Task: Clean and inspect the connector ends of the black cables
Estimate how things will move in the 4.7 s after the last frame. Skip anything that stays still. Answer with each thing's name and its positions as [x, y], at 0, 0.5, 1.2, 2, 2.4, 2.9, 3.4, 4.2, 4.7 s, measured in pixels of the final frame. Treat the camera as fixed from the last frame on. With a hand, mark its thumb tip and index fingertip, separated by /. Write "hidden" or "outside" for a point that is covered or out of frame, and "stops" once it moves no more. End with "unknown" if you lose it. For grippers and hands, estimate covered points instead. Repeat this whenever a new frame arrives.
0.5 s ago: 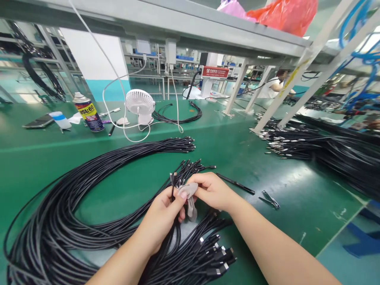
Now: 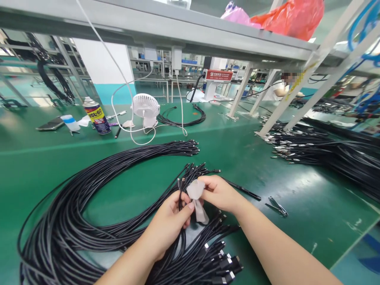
grey cleaning cloth: [197, 196] [199, 191] [198, 191] [199, 192] [197, 199] [200, 205] [197, 211] [196, 211] [200, 207]
left hand: [199, 200]/[191, 205] [200, 200]/[190, 210] [197, 198]/[190, 209] [195, 198]/[193, 210] [196, 198]/[194, 212] [198, 202]/[192, 214] [194, 204]/[190, 212] [197, 197]/[191, 209] [193, 193]/[191, 211]
right hand: [191, 194]/[197, 197] [196, 184]/[194, 193] [200, 178]/[201, 187] [206, 176]/[194, 192] [190, 194]/[192, 198] [191, 191]/[191, 198] [190, 193]/[189, 198] [187, 196]/[191, 199] [191, 185]/[196, 194]

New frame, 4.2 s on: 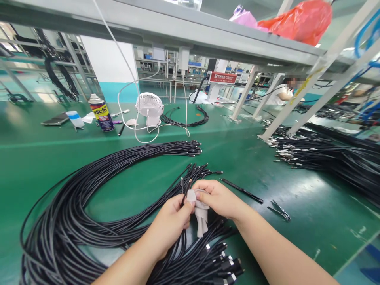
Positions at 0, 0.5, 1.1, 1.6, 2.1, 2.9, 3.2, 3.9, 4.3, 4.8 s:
grey cleaning cloth: [199, 211] [202, 207] [198, 198] [207, 186] [202, 191] [202, 203] [202, 198] [201, 190] [205, 181] [212, 178]
left hand: [200, 196]/[193, 208] [196, 192]/[193, 210] [195, 194]/[196, 209] [192, 194]/[196, 210] [193, 194]/[195, 209] [193, 191]/[195, 208] [203, 200]/[195, 210] [199, 197]/[192, 208] [198, 197]/[192, 207] [196, 193]/[191, 205]
right hand: [190, 195]/[193, 199] [194, 185]/[198, 194] [195, 182]/[199, 192] [208, 169]/[207, 180] [200, 176]/[203, 191] [197, 205]/[204, 200] [200, 192]/[200, 199] [196, 182]/[199, 184] [213, 162]/[209, 173] [219, 160]/[216, 165]

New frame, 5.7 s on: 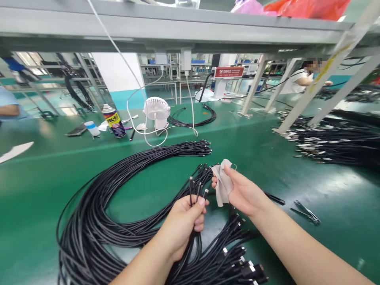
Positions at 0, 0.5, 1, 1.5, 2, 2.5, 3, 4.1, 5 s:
grey cleaning cloth: [223, 181] [211, 187] [210, 197] [206, 200] [211, 203] [214, 207] [211, 204] [213, 200] [217, 190]
left hand: [210, 196]/[205, 206] [207, 197]/[204, 206] [209, 197]/[204, 208] [209, 199]/[203, 210] [212, 201]/[206, 212] [213, 201]/[207, 210] [209, 193]/[206, 204] [210, 196]/[208, 208] [211, 197]/[213, 211]
right hand: [219, 162]/[218, 169] [208, 181]/[201, 182] [208, 185]/[208, 172] [213, 193]/[210, 188] [204, 198]/[208, 200] [207, 192]/[209, 199] [207, 191]/[207, 201] [206, 187]/[218, 196] [217, 176]/[208, 185]

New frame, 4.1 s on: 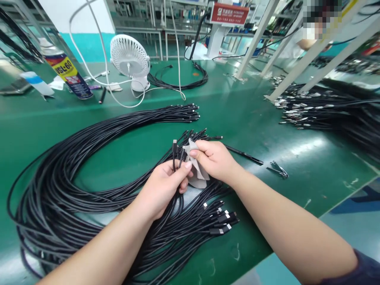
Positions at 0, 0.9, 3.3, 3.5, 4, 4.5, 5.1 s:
grey cleaning cloth: [197, 165] [201, 154] [190, 170] [190, 170] [191, 170] [190, 160] [191, 167]
right hand: [190, 152]/[202, 160] [202, 138]/[192, 150] unknown

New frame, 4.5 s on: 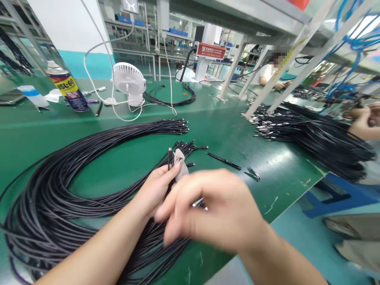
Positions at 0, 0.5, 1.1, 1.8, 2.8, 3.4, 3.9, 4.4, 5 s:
grey cleaning cloth: [180, 165] [182, 171] [182, 174] [185, 172] [188, 166] [201, 151] [192, 161] [189, 170] [190, 171]
left hand: [183, 163]/[181, 175] [183, 163]/[180, 176] [185, 169]/[182, 181] [191, 170]/[182, 183] [190, 171]/[183, 181] [188, 171]/[184, 181] [188, 169]/[187, 181] [190, 172]/[182, 186] [188, 171]/[180, 186]

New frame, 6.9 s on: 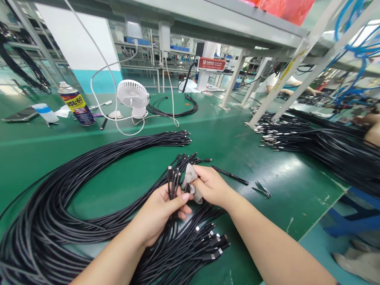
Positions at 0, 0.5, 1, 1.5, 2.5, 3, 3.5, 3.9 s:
grey cleaning cloth: [192, 182] [192, 171] [188, 183] [187, 185] [190, 186] [191, 183] [188, 178] [195, 172]
left hand: [193, 193]/[185, 197] [190, 189]/[184, 197] [191, 189]/[184, 202] [187, 187]/[181, 201] [188, 185]/[177, 195] [189, 185]/[183, 195] [189, 187]/[186, 199] [191, 188]/[188, 198]
right hand: [188, 176]/[191, 184] [193, 171]/[194, 177] [181, 191]/[185, 186] [180, 191]/[181, 185] [182, 181]/[184, 180] [183, 177]/[185, 179] [190, 180]/[190, 182] [193, 166]/[195, 170]

